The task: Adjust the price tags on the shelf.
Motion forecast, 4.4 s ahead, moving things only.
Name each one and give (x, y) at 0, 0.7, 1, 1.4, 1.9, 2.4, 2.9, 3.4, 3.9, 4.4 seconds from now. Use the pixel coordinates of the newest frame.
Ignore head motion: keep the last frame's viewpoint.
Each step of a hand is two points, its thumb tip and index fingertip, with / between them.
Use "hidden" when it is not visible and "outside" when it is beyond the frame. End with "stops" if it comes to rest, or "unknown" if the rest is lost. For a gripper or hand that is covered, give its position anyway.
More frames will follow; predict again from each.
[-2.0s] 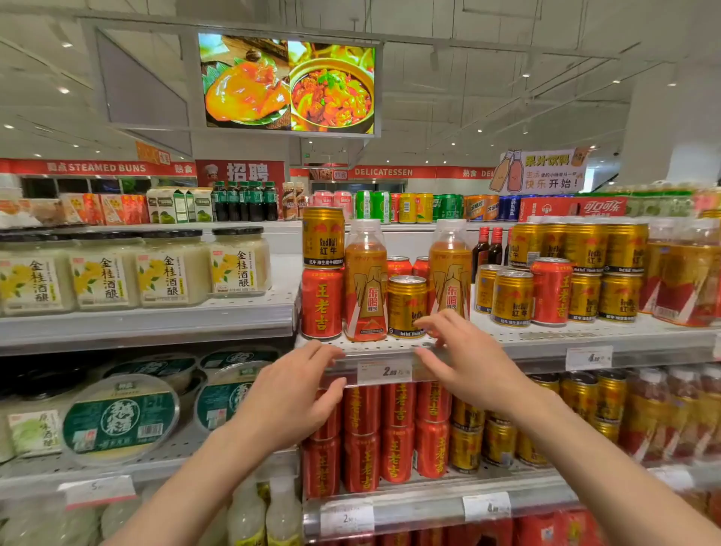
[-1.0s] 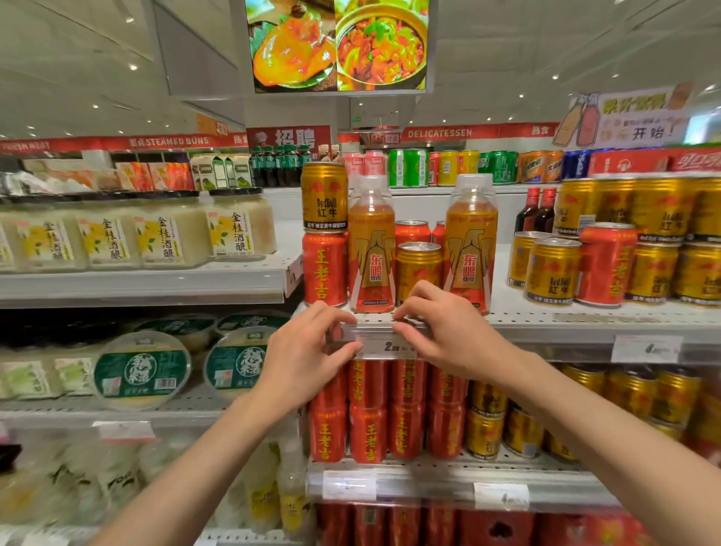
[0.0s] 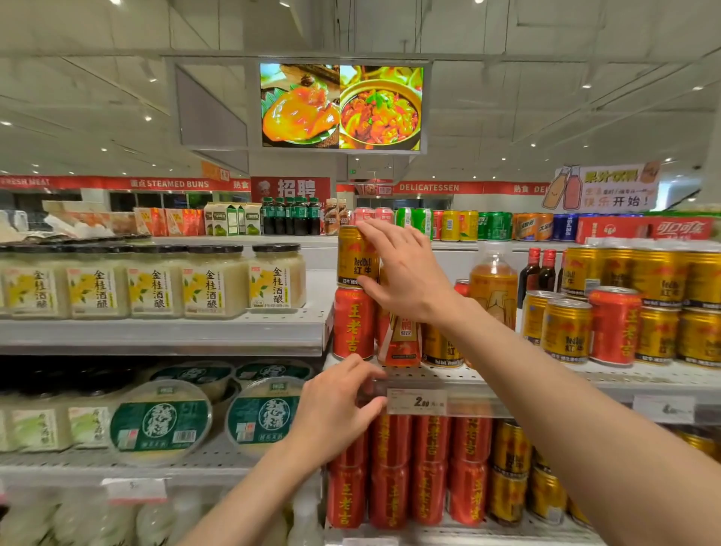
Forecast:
left hand: (387, 397)/(386, 377) (385, 402)/(385, 376) (384, 404)/(383, 377) (385, 404)/(384, 378) (398, 398)/(384, 377) stops
right hand: (357, 277)/(361, 219) (368, 305)/(371, 261) (373, 335)/(375, 291) (386, 329)/(389, 289) (406, 335)/(425, 276) (394, 347)/(418, 279) (456, 340)/(456, 304) (435, 337)/(436, 303) (480, 333)/(490, 304) (471, 358)/(515, 293)

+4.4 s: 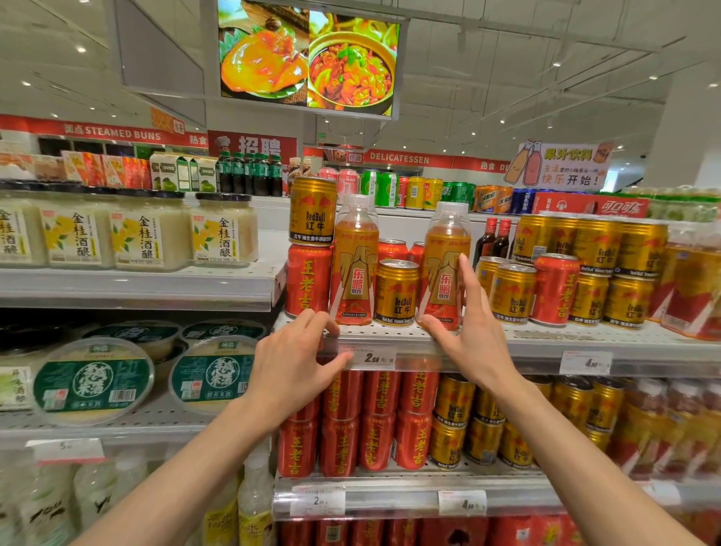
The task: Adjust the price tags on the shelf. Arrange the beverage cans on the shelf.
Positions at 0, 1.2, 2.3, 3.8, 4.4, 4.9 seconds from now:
left hand: (353, 352)/(335, 335) (417, 468)/(414, 453) (576, 351)/(551, 360) (581, 347)/(549, 367) stops
right hand: (421, 316)/(467, 253) (514, 498)/(513, 481) (619, 349)/(618, 340) (546, 280)/(537, 261) (537, 277)/(527, 266) (541, 280)/(530, 263)

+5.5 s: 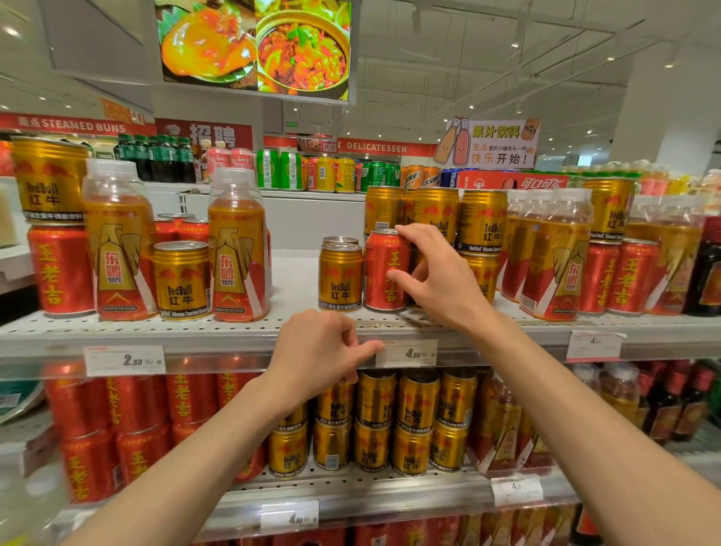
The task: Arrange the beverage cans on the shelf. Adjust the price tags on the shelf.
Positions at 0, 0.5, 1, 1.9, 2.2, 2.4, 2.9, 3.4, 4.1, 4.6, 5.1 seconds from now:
left hand: (388, 336)/(352, 358) (388, 336)/(351, 358) (389, 335)/(347, 358) (390, 337)/(347, 358) (391, 337)/(350, 359) (391, 337)/(349, 359) (391, 337)/(348, 359) (390, 337)/(348, 360) (407, 429)/(395, 406) (532, 446)/(516, 428) (599, 373)/(587, 371)
right hand: (390, 269)/(399, 224) (383, 271)/(397, 226) (436, 250)/(457, 202) (437, 289)/(445, 255) (477, 267)/(491, 244) (473, 252)/(511, 222) (462, 292)/(498, 245) (463, 297)/(496, 253) (505, 453)/(508, 416) (601, 467)/(586, 452) (682, 397)/(665, 385)

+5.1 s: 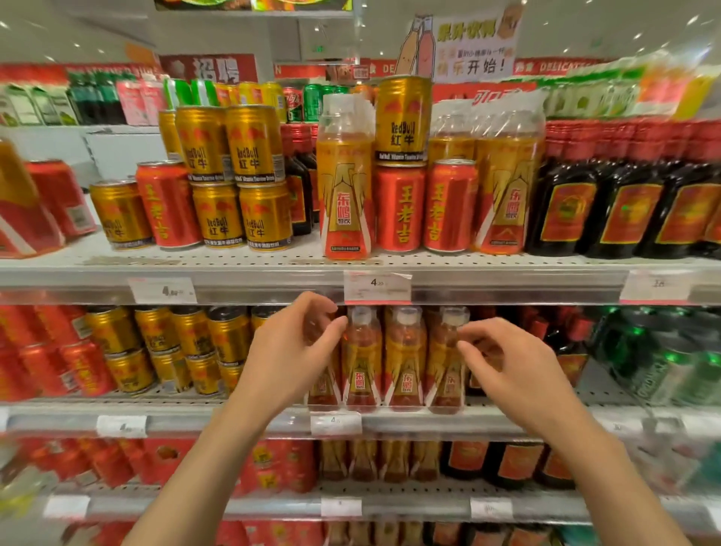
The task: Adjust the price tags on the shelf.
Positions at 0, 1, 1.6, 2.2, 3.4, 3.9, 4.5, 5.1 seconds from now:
left hand: (345, 316)/(338, 314) (351, 267)/(324, 303) stops
right hand: (459, 346)/(453, 332) (386, 269)/(402, 269) (399, 252)/(404, 249) (340, 226)/(355, 131) (384, 149)/(435, 78) (402, 166)/(440, 109) (388, 228)/(421, 186) (464, 214)/(492, 186)

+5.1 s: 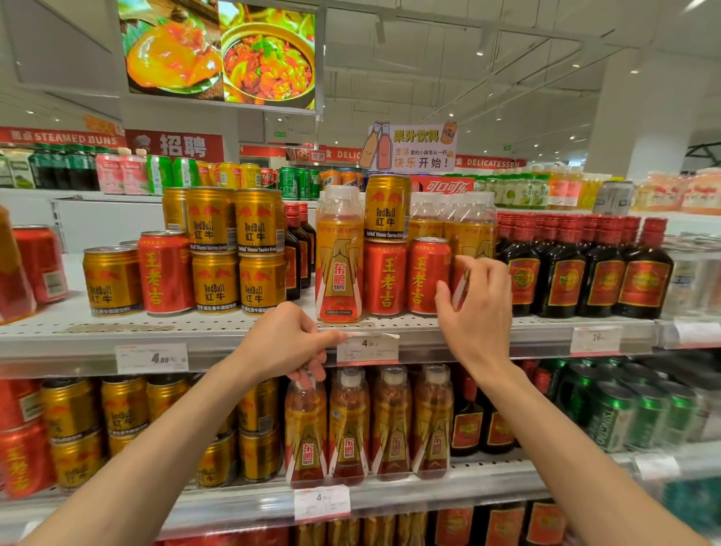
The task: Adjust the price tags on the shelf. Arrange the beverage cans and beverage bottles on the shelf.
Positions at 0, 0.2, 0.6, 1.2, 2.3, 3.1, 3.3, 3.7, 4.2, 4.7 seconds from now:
gold Red Bull can: (388, 207) (388, 207) (388, 207) (388, 207) (388, 207) (388, 207) (388, 207) (388, 209) (415, 198) (415, 295)
left hand: (349, 332)/(323, 362) (349, 332)/(324, 362) (349, 332)/(322, 362) (346, 330)/(321, 364) (393, 445)/(379, 425) (341, 283)/(327, 258) (347, 263)/(332, 238) (342, 267)/(337, 247) (372, 266)/(345, 231) (409, 308)/(393, 273)
right hand: (443, 282)/(463, 260) (457, 279)/(492, 249) (457, 283)/(487, 247) (456, 296)/(481, 257) (466, 457)/(458, 433) (415, 293)/(412, 289) (407, 229)/(410, 215) (381, 197)/(394, 172) (422, 187)/(448, 179) (434, 282)/(447, 285)

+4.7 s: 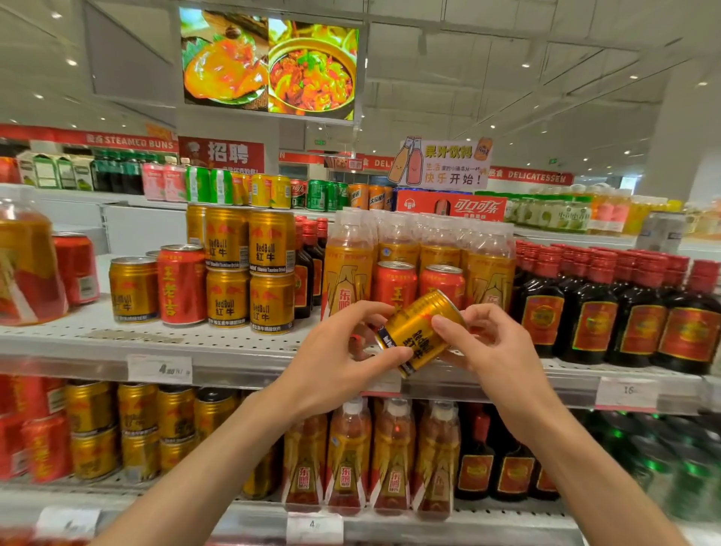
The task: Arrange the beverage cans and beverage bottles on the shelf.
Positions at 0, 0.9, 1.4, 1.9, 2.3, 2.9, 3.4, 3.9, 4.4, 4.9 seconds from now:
gold Red Bull can: (419, 331) (124, 281) (106, 226) (129, 229) stops
red Wanglaoji herbal tea can: (181, 285) (181, 285) (181, 285) (181, 285) (181, 285) (181, 285) (178, 285) (169, 287) (176, 302) (189, 345)
left hand: (408, 347)/(397, 306) (98, 308)/(119, 262) (96, 243)/(92, 218) (125, 245)/(117, 223) (124, 248)/(122, 225) (102, 300)/(98, 284) (114, 318)/(118, 306) (116, 318)/(119, 298) (127, 332)/(136, 284) (114, 364)/(131, 310)
right hand: (436, 322)/(452, 324) (107, 258)/(149, 257) (143, 273)/(152, 265) (172, 322)/(173, 323) (174, 322)/(173, 323) (170, 284)/(175, 278) (152, 264)/(169, 250) (133, 270)/(167, 267) (151, 270)/(191, 290) (185, 319)/(217, 328)

